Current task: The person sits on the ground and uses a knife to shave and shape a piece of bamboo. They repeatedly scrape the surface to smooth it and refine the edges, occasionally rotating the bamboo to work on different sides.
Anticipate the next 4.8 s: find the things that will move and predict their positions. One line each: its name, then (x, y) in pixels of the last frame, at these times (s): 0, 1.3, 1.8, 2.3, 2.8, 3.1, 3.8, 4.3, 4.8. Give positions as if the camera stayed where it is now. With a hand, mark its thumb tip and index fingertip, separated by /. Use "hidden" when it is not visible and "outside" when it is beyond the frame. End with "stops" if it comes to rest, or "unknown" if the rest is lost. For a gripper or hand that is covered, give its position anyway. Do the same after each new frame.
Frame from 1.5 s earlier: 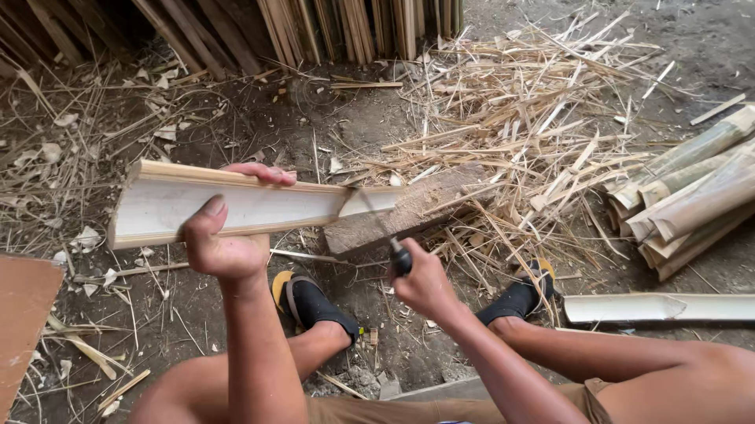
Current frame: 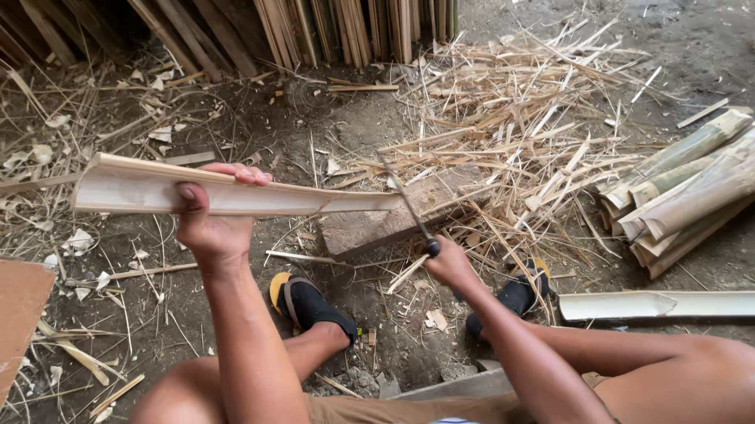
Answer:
machete knife with dark handle: (412, 210) (403, 216) (417, 234) (382, 230) (411, 226) (360, 217) (378, 212) (409, 225) (479, 199)
split bamboo piece: (242, 196) (233, 191) (247, 189) (238, 209) (226, 207) (251, 204) (235, 197) (241, 181) (295, 121)
left hand: (188, 192)/(237, 172) (167, 179)/(194, 158) (268, 164)/(233, 146) (267, 188)/(234, 175) (228, 184)/(196, 171) (297, 181)/(231, 179) (287, 178)/(206, 175) (268, 152)/(198, 152) (367, 148)/(342, 112)
right hand: (434, 263)/(430, 248) (425, 258)/(423, 249) (428, 279)/(430, 272) (413, 287)/(414, 277) (437, 271)/(433, 262) (404, 298)/(404, 284) (406, 283)/(410, 273) (418, 275)/(424, 265) (462, 243)/(470, 242)

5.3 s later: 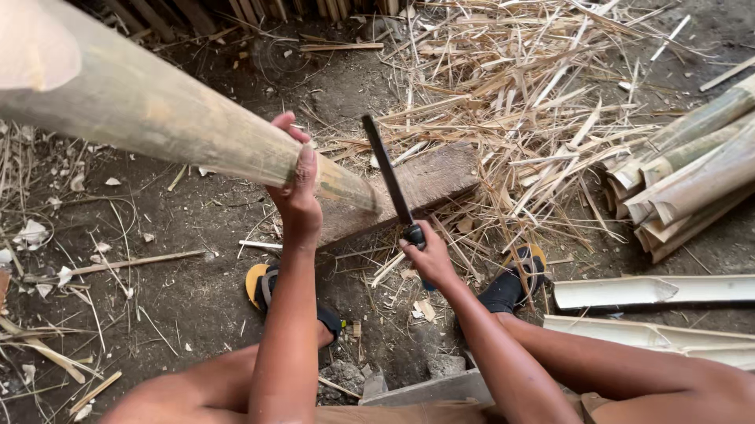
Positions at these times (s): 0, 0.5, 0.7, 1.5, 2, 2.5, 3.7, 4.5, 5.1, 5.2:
machete knife with dark handle: (394, 188) (490, 114) (382, 194) (388, 182) (392, 202) (409, 185) (406, 197) (400, 147) stops
split bamboo piece: (201, 124) (183, 182) (173, 180) (172, 185) (161, 204) (167, 184) (184, 172) (368, 132) outside outside
left hand: (305, 152)/(287, 124) (282, 191)/(269, 171) (286, 191)/(273, 174) (296, 187)/(284, 169) (295, 191)/(282, 174) (305, 190)/(291, 171) (310, 182)/(293, 153) (305, 116)/(323, 98) (601, 240)/(605, 221) (607, 238)/(606, 219)
right hand: (400, 245)/(408, 234) (437, 196)/(452, 184) (393, 247)/(395, 241) (401, 237)/(406, 235) (404, 250)/(405, 245) (403, 224)/(411, 226) (413, 243)/(419, 239) (450, 258)/(451, 194) (574, 246)/(610, 259) (608, 228)/(651, 250)

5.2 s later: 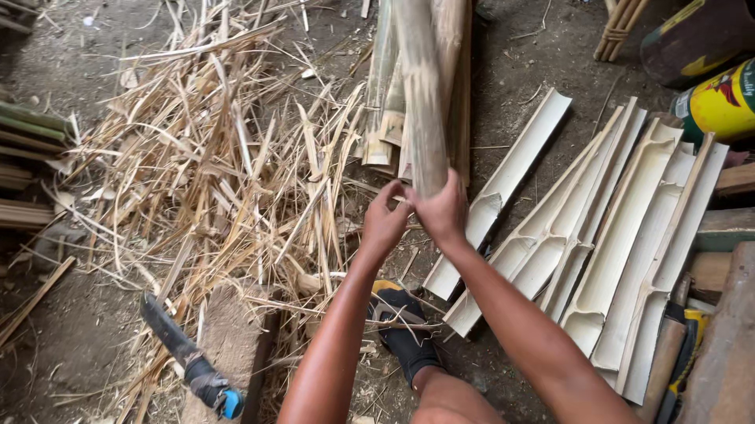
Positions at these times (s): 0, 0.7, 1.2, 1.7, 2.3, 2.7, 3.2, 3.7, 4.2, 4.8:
machete knife with dark handle: (186, 356) (186, 356) (186, 356) (205, 358) (227, 361) outside outside outside outside outside
split bamboo piece: (421, 88) (428, 217) stops
split bamboo piece: (500, 188) (488, 167) (410, 147) outside hidden hidden hidden hidden hidden hidden
left hand: (408, 204)/(398, 182) (435, 258)/(416, 244) (332, 299)/(344, 307) outside/(173, 397) outside outside outside outside outside outside
right hand: (406, 188)/(449, 167) (445, 223)/(458, 223) (370, 280)/(368, 268) (295, 369)/(274, 364) (256, 354)/(267, 340) outside outside outside outside outside

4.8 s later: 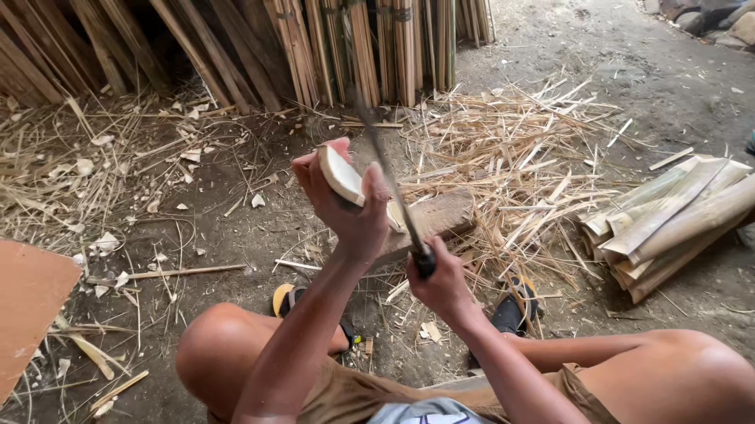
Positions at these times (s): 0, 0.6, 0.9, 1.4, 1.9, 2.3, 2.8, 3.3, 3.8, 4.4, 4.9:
machete knife with dark handle: (395, 188) (411, 234) (397, 226) (376, 213) (377, 216) (372, 213) (379, 212) (393, 220) (379, 212) (357, 213) (389, 230)
split bamboo piece: (348, 184) (334, 190) (330, 196) (337, 208) (335, 211) (329, 207) (319, 195) (312, 188) (309, 190) (308, 189) (300, 184)
left hand: (376, 163)/(347, 147) (334, 164)/(307, 152) (328, 180)/(298, 155) (341, 206)/(308, 179) (332, 203)/(303, 184) (334, 196)/(302, 178) (316, 180)/(284, 164) (308, 191)/(277, 161) (296, 192)/(261, 161) (299, 186)/(267, 152) (291, 182)/(254, 141)
right hand: (410, 257)/(418, 249) (428, 272)/(431, 265) (415, 280)/(422, 273) (399, 284)/(410, 278) (400, 288)/(408, 280) (398, 275)/(406, 272) (402, 268)/(407, 270) (405, 271)/(412, 270) (399, 267)/(404, 261) (393, 286)/(394, 272) (413, 284)/(415, 279)

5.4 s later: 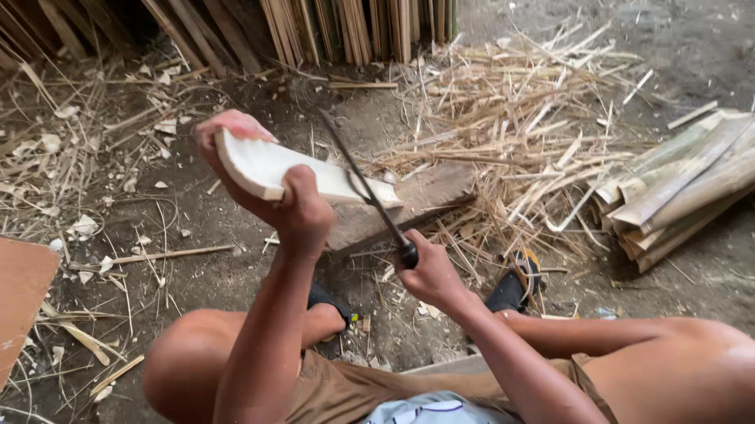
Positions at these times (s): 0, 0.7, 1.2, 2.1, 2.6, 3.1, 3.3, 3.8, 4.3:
machete knife with dark handle: (373, 198) (419, 222) (377, 200) (370, 199) (355, 189) (377, 194) (368, 200) (381, 210) (356, 191)
split bamboo piece: (298, 174) (313, 201) (348, 232) (343, 230) (324, 206) (323, 221) (335, 235) (333, 222) (322, 202)
left hand: (294, 174)/(253, 140) (306, 194)/(270, 167) (359, 242)/(320, 210) (348, 229)/(304, 202) (339, 207)/(330, 193) (327, 223)/(287, 194) (354, 229)/(312, 200) (340, 213)/(286, 164) (324, 196)/(285, 170)
right hand: (400, 267)/(405, 259) (430, 270)/(435, 265) (405, 283)/(413, 276) (403, 274)/(409, 265) (399, 270)/(406, 262) (407, 263)/(406, 258) (396, 264)/(401, 258) (398, 257)/(402, 252) (398, 249)/(404, 244)

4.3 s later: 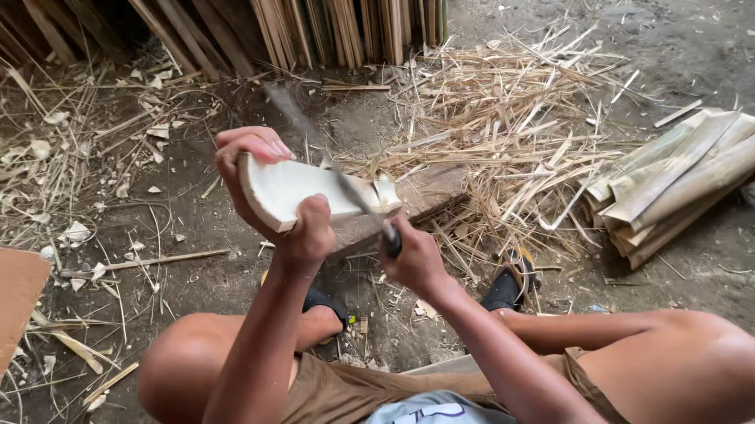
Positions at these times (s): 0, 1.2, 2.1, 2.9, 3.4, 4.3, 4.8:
machete knife with dark handle: (346, 185) (410, 206) (407, 214) (377, 185) (398, 194) (430, 211) (398, 196)
split bamboo piece: (310, 191) (277, 188) (286, 182) (318, 183) (291, 188) (272, 178) (301, 185)
left hand: (313, 185)/(272, 158) (249, 187)/(214, 151) (248, 185)/(218, 157) (278, 173)/(318, 157) (210, 166)/(267, 154) (148, 152)/(220, 143) (224, 162)/(272, 150)
right hand: (389, 241)/(394, 237) (426, 248)/(434, 247) (417, 253)/(420, 250) (420, 258)/(417, 266) (418, 240)/(418, 254) (440, 232)/(445, 249) (413, 236)/(415, 249)

